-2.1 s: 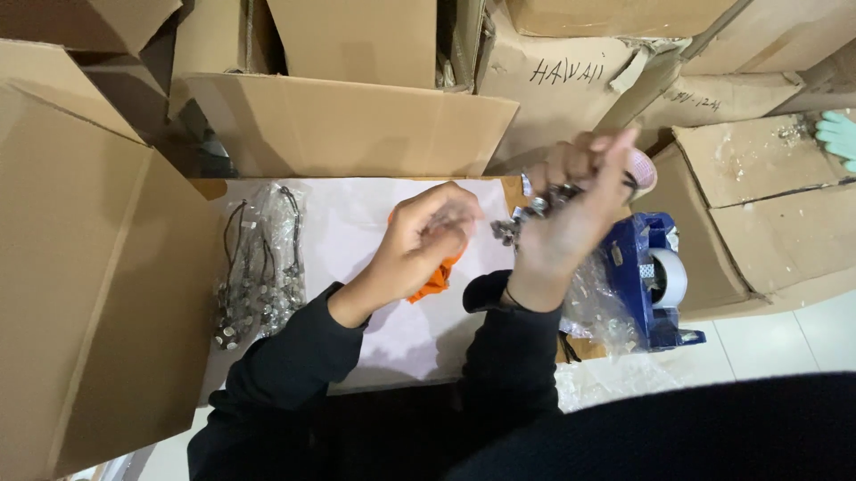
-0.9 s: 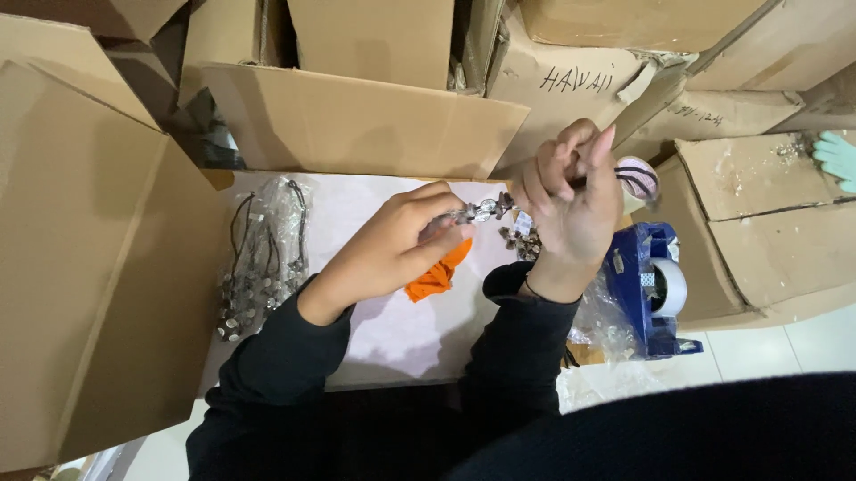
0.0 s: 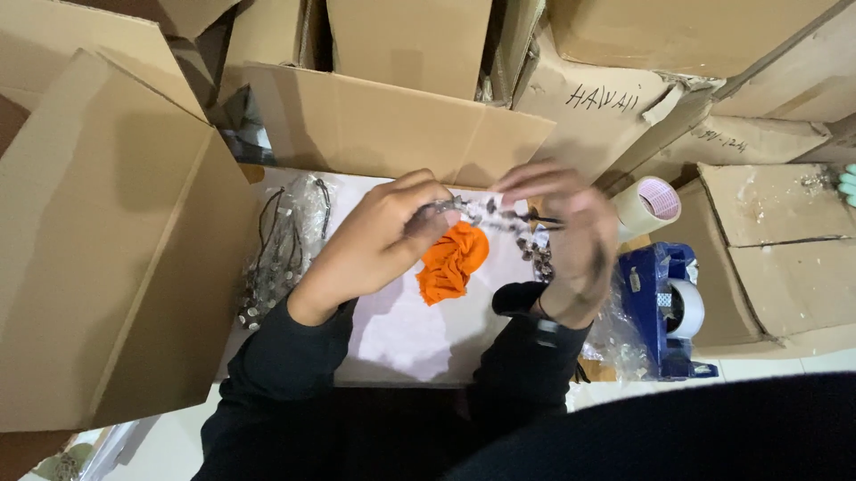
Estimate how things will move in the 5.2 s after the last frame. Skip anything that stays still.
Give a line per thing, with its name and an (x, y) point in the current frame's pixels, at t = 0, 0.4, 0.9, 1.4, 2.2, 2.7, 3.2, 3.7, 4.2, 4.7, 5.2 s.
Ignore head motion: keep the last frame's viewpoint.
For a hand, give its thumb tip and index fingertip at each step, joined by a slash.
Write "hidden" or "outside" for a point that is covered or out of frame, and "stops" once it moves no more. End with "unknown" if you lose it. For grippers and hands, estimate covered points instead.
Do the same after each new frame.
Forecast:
beaded necklace with black cord: (498, 214) (495, 215) (494, 224) (537, 180) (549, 196) (548, 205) (546, 213) (546, 224) (537, 226) (532, 223) (535, 239)
clear plastic sleeve bag: (439, 220) (436, 225) (437, 228) (446, 193) (462, 221) (461, 230) (459, 241) (462, 246) (459, 249) (448, 272) (448, 271)
left hand: (444, 221)/(449, 223) (447, 231)/(452, 234) (453, 231)/(453, 234) (470, 237)/(475, 146) (488, 219)/(480, 221) (487, 217)/(487, 227) (493, 234)/(495, 243) (498, 244)/(482, 253) (502, 245)/(492, 251) (508, 259)/(499, 255) (503, 261)/(479, 262)
right hand: (549, 190)/(506, 186) (592, 197)/(548, 201) (468, 228)/(465, 216) (543, 178)/(539, 181) (557, 188)/(552, 211) (556, 199)/(557, 226) (552, 216)/(554, 234) (557, 224)/(552, 236) (546, 223)/(543, 238) (537, 215)/(533, 231) (512, 254)/(515, 232)

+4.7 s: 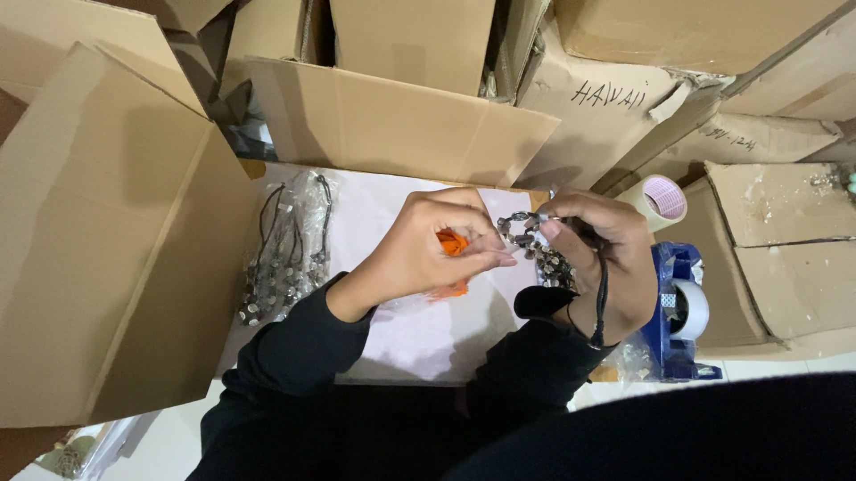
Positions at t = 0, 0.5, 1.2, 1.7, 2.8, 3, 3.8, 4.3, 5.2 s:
beaded necklace with black cord: (535, 224) (538, 241) (534, 248) (549, 240) (574, 262) (571, 259) (563, 266) (558, 265) (552, 252)
clear plastic sleeve bag: (448, 274) (448, 273) (464, 255) (462, 256) (486, 288) (487, 291) (483, 282) (487, 276) (482, 271)
left hand: (510, 262)/(501, 257) (505, 263)/(481, 264) (493, 246)/(481, 255) (496, 245)/(484, 262) (518, 266)/(506, 280) (519, 268)/(508, 284) (524, 280)/(516, 277) (527, 286)/(518, 270) (527, 279)/(515, 261)
right hand: (540, 216)/(535, 232) (514, 256)/(518, 234) (522, 246)/(519, 249) (523, 233)/(524, 249) (551, 260)/(562, 278) (541, 261)/(549, 275) (536, 265)/(543, 279) (527, 264)/(533, 271) (527, 255)/(530, 253)

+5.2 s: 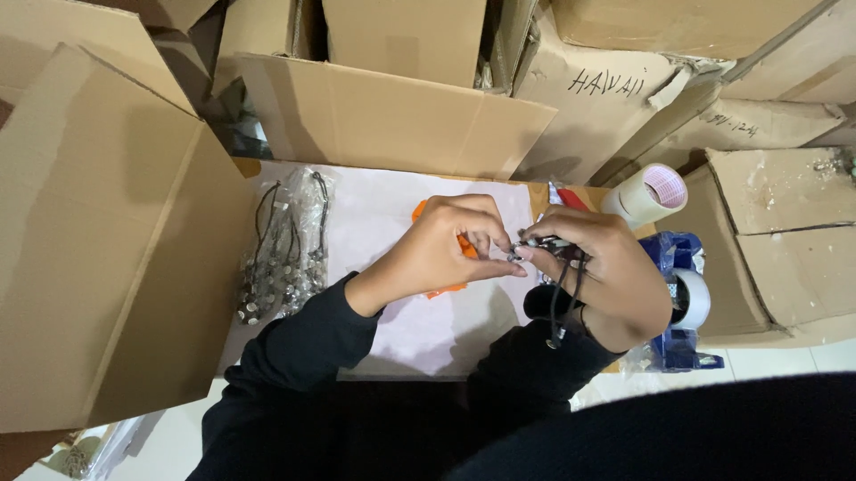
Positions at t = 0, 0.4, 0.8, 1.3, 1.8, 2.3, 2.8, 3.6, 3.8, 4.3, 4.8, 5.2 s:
beaded necklace with black cord: (546, 244) (544, 236) (538, 237) (542, 243) (551, 236) (554, 251) (553, 251) (541, 246) (540, 242) (531, 236) (518, 245) (528, 249)
clear plastic sleeve bag: (475, 265) (482, 251) (479, 246) (481, 248) (478, 247) (496, 259) (495, 262) (490, 262) stops
left hand: (520, 272)/(508, 255) (519, 258)/(509, 245) (517, 253)/(505, 244) (517, 260)/(507, 248) (507, 259)/(504, 249) (535, 291)/(528, 272) (537, 277)/(533, 253) (532, 261)/(534, 248) (535, 255)/(535, 247) (531, 251)/(532, 237) (528, 258)/(528, 227) (537, 260)/(529, 222)
right hand: (520, 248)/(523, 246) (515, 242)/(522, 241) (528, 253)/(540, 228) (515, 246)/(511, 244) (660, 201)/(616, 212) (715, 189)/(657, 210) (713, 203)/(653, 216) (703, 187)/(644, 207) (702, 187)/(643, 204) (695, 184)/(638, 204) (662, 171)/(610, 194) (688, 173)/(636, 199)

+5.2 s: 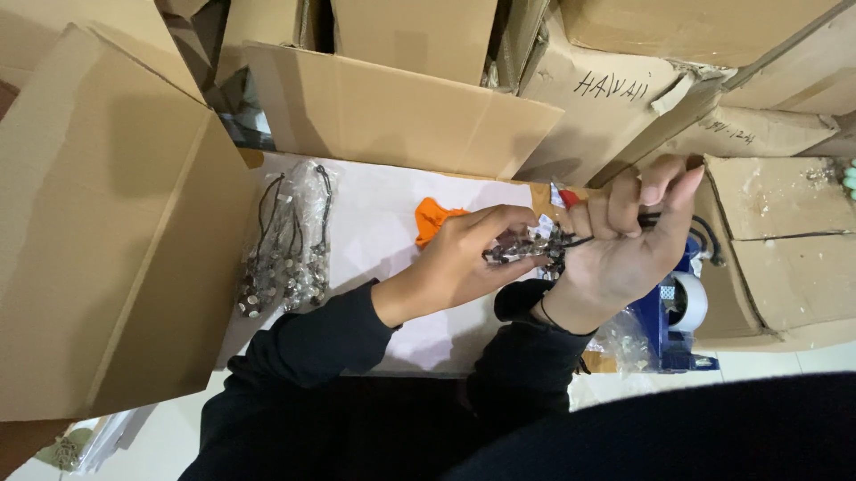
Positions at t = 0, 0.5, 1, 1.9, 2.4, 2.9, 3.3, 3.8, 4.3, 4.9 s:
beaded necklace with black cord: (535, 247) (533, 249) (533, 253) (529, 239) (530, 243) (526, 231) (516, 202) (524, 197) (522, 208) (507, 205)
clear plastic sleeve bag: (492, 261) (491, 262) (493, 267) (461, 287) (455, 292) (450, 275) (466, 242) (478, 241) (486, 233) (462, 248)
left hand: (543, 259)/(536, 222) (534, 253)/(536, 233) (542, 243)/(526, 249) (537, 248)/(525, 209) (539, 286)/(540, 205) (503, 240)/(515, 243) (503, 200)/(513, 204) (512, 193)/(522, 203) (506, 193)/(518, 204) (518, 204)/(518, 177)
right hand: (698, 177)/(646, 201) (642, 174)/(588, 189) (653, 173)/(591, 179) (607, 163)/(544, 189) (627, 154)/(544, 179) (622, 135)/(550, 150) (558, 169)/(546, 165) (544, 178)/(559, 177) (547, 196)/(535, 188) (531, 168)/(525, 166)

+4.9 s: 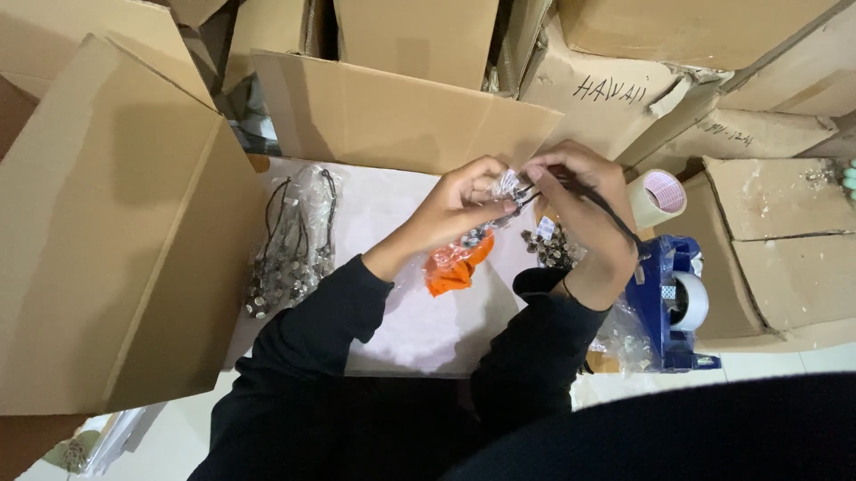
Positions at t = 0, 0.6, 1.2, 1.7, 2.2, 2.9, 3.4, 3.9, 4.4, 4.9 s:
beaded necklace with black cord: (506, 207) (494, 213) (475, 226) (456, 209) (451, 205) (490, 245) (495, 231) (481, 209) stops
clear plastic sleeve bag: (461, 250) (452, 257) (448, 253) (434, 243) (426, 244) (444, 274) (446, 273) (443, 264) (453, 244) (459, 235)
left hand: (516, 207)/(516, 180) (514, 213)/(518, 188) (508, 200)/(509, 192) (480, 168)/(480, 149) (473, 164)/(475, 149) (501, 270)/(527, 213) (515, 239)/(521, 227) (501, 210)/(502, 200) (479, 186)/(488, 178) (480, 186)/(498, 187)
right hand: (528, 171)/(522, 169) (541, 195)/(552, 175) (508, 178)/(527, 162) (508, 174)/(533, 131) (557, 164)/(566, 165) (594, 147)/(616, 145) (637, 145)/(635, 153) (510, 178)/(546, 141) (531, 162)/(556, 147) (563, 151)/(563, 141)

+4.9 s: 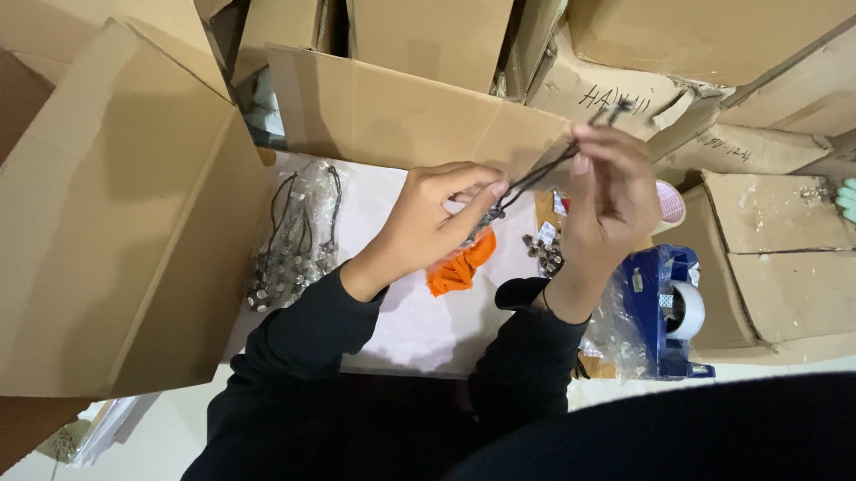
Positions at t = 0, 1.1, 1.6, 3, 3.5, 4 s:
beaded necklace with black cord: (494, 211) (489, 230) (495, 238) (469, 207) (469, 197) (450, 219)
clear plastic sleeve bag: (475, 232) (473, 245) (495, 233) (468, 213) (479, 182) (476, 189)
left hand: (497, 185)/(516, 187) (499, 182)/(514, 175) (517, 198)/(529, 193) (481, 153)/(491, 143) (485, 152)/(494, 139) (434, 133)/(444, 121)
right hand: (581, 154)/(582, 144) (539, 169)/(548, 167) (548, 167)/(610, 144) (518, 148)/(521, 142) (512, 144)/(520, 151) (540, 144)/(544, 146)

